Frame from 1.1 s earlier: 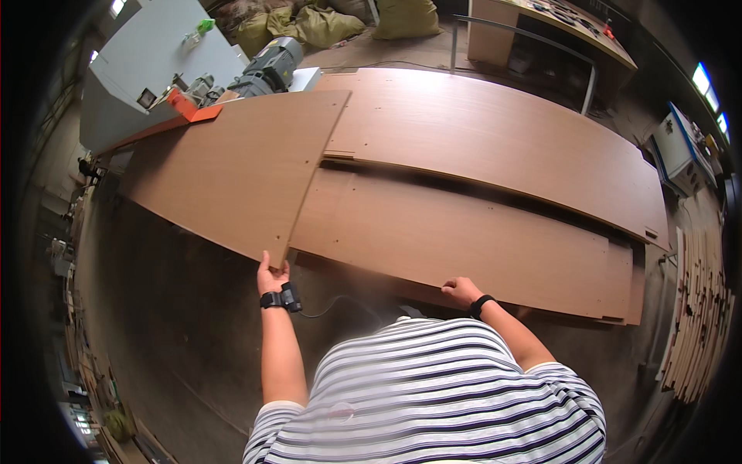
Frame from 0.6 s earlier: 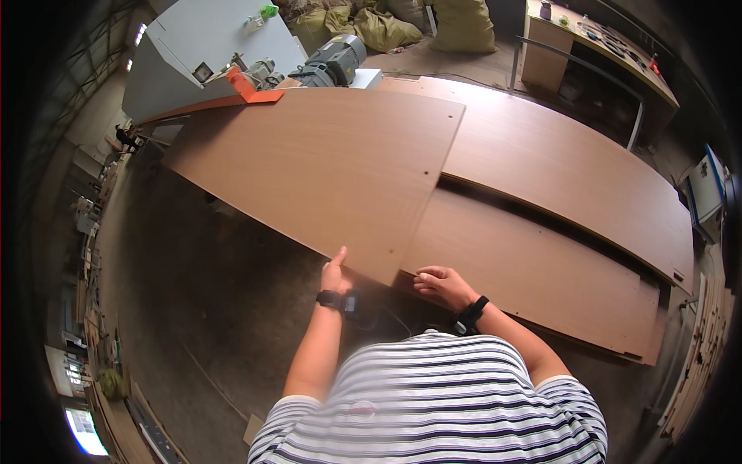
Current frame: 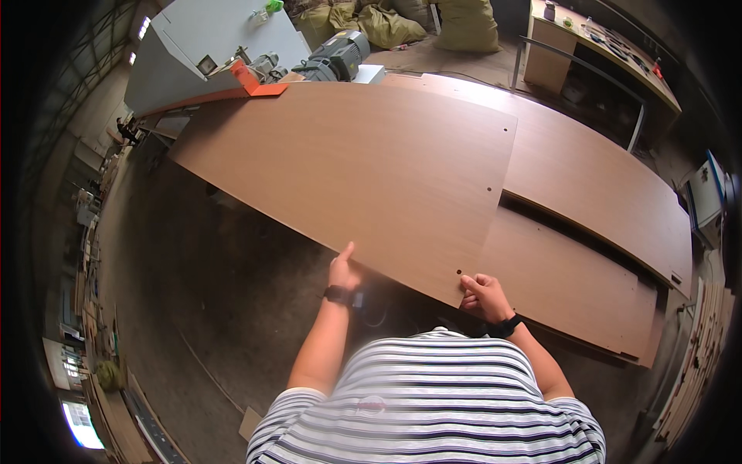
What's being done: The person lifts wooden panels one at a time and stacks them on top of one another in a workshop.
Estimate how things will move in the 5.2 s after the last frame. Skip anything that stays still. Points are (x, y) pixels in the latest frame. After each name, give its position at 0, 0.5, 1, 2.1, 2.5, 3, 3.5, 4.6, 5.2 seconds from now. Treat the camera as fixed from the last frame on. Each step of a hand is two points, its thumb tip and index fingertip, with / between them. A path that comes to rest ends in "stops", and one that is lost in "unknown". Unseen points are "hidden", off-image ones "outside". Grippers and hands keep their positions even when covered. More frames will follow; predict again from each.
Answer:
large brown wooden panel: (334, 172) (374, 188) (405, 191) (433, 197) (459, 202) (503, 200) (528, 225) (559, 203) (568, 179)
left hand: (350, 241)/(359, 238) (366, 247)/(375, 244) (335, 236)/(345, 234) (300, 216)/(312, 216) (306, 217)/(316, 217) (403, 248)/(416, 248) (450, 259)/(467, 270) (446, 201)/(455, 208) (494, 194)/(488, 196)
right hand: (467, 275)/(470, 285) (518, 311)/(514, 316) (558, 336)/(554, 331) (535, 328)/(529, 320) (564, 334)/(560, 325) (624, 332)/(620, 326) (616, 319)/(609, 315) (634, 273)/(631, 273) (607, 249)/(620, 240)

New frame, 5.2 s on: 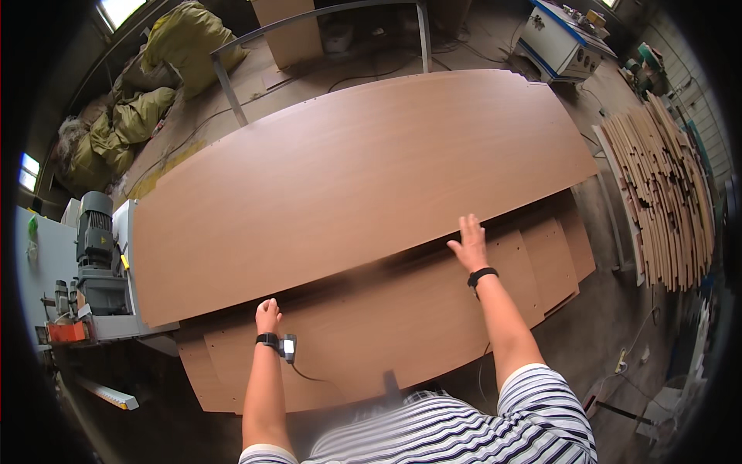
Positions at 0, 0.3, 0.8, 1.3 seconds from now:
large brown wooden panel: (354, 180) (357, 178) (297, 186) (297, 186)
left hand: (272, 295)/(272, 295) (287, 293)/(280, 291) (318, 413)/(318, 411) (306, 443)/(309, 440)
right hand: (452, 239)/(465, 215) (433, 235)/(432, 213) (436, 255)/(434, 237) (400, 394)/(403, 388)

